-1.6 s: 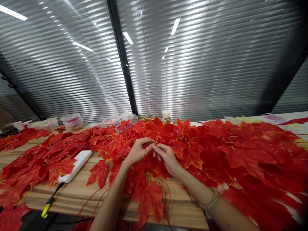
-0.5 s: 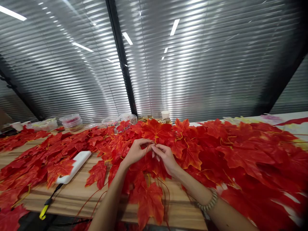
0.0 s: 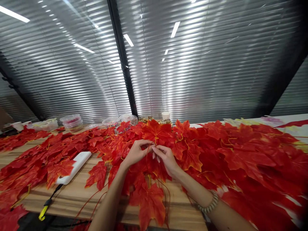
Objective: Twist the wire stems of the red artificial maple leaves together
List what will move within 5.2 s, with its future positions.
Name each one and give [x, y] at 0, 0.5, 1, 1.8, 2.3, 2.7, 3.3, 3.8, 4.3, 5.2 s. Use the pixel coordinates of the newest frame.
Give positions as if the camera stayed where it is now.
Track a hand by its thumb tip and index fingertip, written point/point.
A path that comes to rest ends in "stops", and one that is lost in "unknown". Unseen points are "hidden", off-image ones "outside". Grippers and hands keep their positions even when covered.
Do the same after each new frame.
right hand: [154, 148]/[151, 152] [153, 148]/[153, 156] [153, 150]/[153, 156] [154, 148]/[155, 155] [154, 148]/[155, 155] [154, 148]/[156, 156] [155, 147]/[154, 153] stops

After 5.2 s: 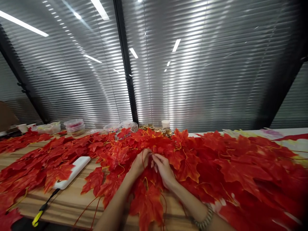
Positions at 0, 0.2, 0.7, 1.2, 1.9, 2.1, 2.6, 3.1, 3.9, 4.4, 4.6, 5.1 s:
red maple leaf sprig with yellow stems: [153, 143] [153, 144] [154, 143] [154, 145] [154, 144] [153, 144] [154, 143] [156, 148] [149, 144] [133, 147] [113, 140] [136, 137]
thin red string: [150, 154] [149, 154] [149, 154] [148, 155] [148, 154] [149, 155] [150, 154] [149, 155] [149, 157] [150, 159] [149, 160] [148, 163]
left hand: [149, 154]/[153, 155] [150, 154]/[153, 155] [150, 154]/[153, 155] [149, 155]/[151, 156] [147, 156]/[151, 154] [147, 156]/[151, 153] [148, 155]/[152, 154] [150, 155]/[152, 156] [145, 152]/[147, 155] [132, 145]/[134, 148] [120, 136]/[122, 137] [133, 139]/[135, 148]
right hand: [153, 155]/[151, 161] [153, 155]/[152, 162] [153, 156]/[151, 160] [152, 157]/[151, 162] [152, 156]/[150, 162] [152, 155]/[151, 163] [154, 154]/[151, 161] [152, 156]/[149, 160] [152, 157]/[149, 163] [151, 159]/[149, 164] [151, 160]/[148, 164] [150, 161]/[146, 164]

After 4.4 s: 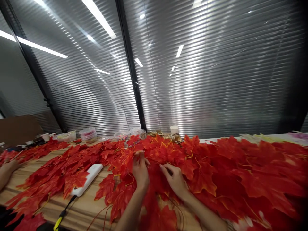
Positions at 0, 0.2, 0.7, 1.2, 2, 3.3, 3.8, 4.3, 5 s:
red maple leaf sprig with yellow stems: [143, 154] [125, 147] [146, 144] [170, 155] [148, 166] [132, 151] [141, 168] [139, 166] hidden
large red maple leaf cluster: [161, 219] [161, 219] [161, 219] [161, 219] [161, 219] [161, 219] [161, 219] [161, 218] [164, 184]
thin red string: [160, 166] [160, 167] [158, 170] [167, 179] hidden [162, 166] [163, 165] [167, 162] [178, 197]
left hand: [142, 152]/[144, 155] [131, 144]/[132, 144] [144, 147]/[146, 155] [162, 165]/[164, 178] [145, 160]/[144, 160] [134, 151]/[133, 152] [139, 164]/[139, 163] [164, 197]/[160, 185] [163, 167]/[165, 169]
right hand: [161, 166]/[160, 172] [161, 168]/[159, 172] [161, 169]/[157, 172] [161, 171]/[159, 177] [165, 162]/[164, 167] [163, 165]/[161, 170] [164, 165]/[162, 169] [167, 162]/[164, 164] [177, 156]/[173, 153]

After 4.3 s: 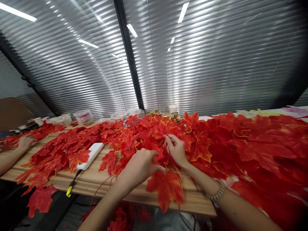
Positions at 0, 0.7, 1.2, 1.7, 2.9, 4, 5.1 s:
large red maple leaf cluster: [165, 184] [169, 154] [162, 161] [156, 166] hidden [136, 153] [147, 186]
thin red string: [166, 138] [176, 165] [171, 172] [178, 171] [169, 166] [162, 174] [166, 164]
left hand: [164, 166]/[160, 157] [164, 141]/[166, 143] unknown
right hand: [166, 138]/[163, 139] [176, 131]/[172, 129] [170, 133]/[166, 130] [164, 137]/[160, 134] [160, 144]/[164, 151] [170, 132]/[164, 132] [174, 130]/[164, 134]

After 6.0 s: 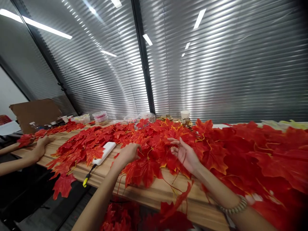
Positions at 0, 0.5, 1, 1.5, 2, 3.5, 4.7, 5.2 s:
red maple leaf sprig with yellow stems: [146, 159] [150, 161] [147, 147] [145, 128] [165, 138] [164, 146] [169, 139] [172, 138]
thin red string: [175, 175] [180, 169] [169, 174] [160, 176] [159, 177] [164, 179] [163, 184] [165, 181]
left hand: [137, 157]/[140, 153] [149, 156]/[146, 152] [148, 137]/[146, 139] [142, 122]/[142, 120] [160, 137]/[156, 134] unknown
right hand: [180, 138]/[173, 143] [177, 142]/[174, 151] [174, 145]/[180, 150] [167, 149]/[174, 151] [170, 147]/[174, 148] [172, 147]/[174, 143] stops

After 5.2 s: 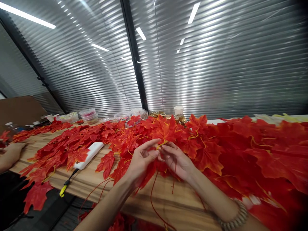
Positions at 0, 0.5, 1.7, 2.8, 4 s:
thin red string: [152, 189] [153, 187] [151, 189] [153, 190] [155, 206]

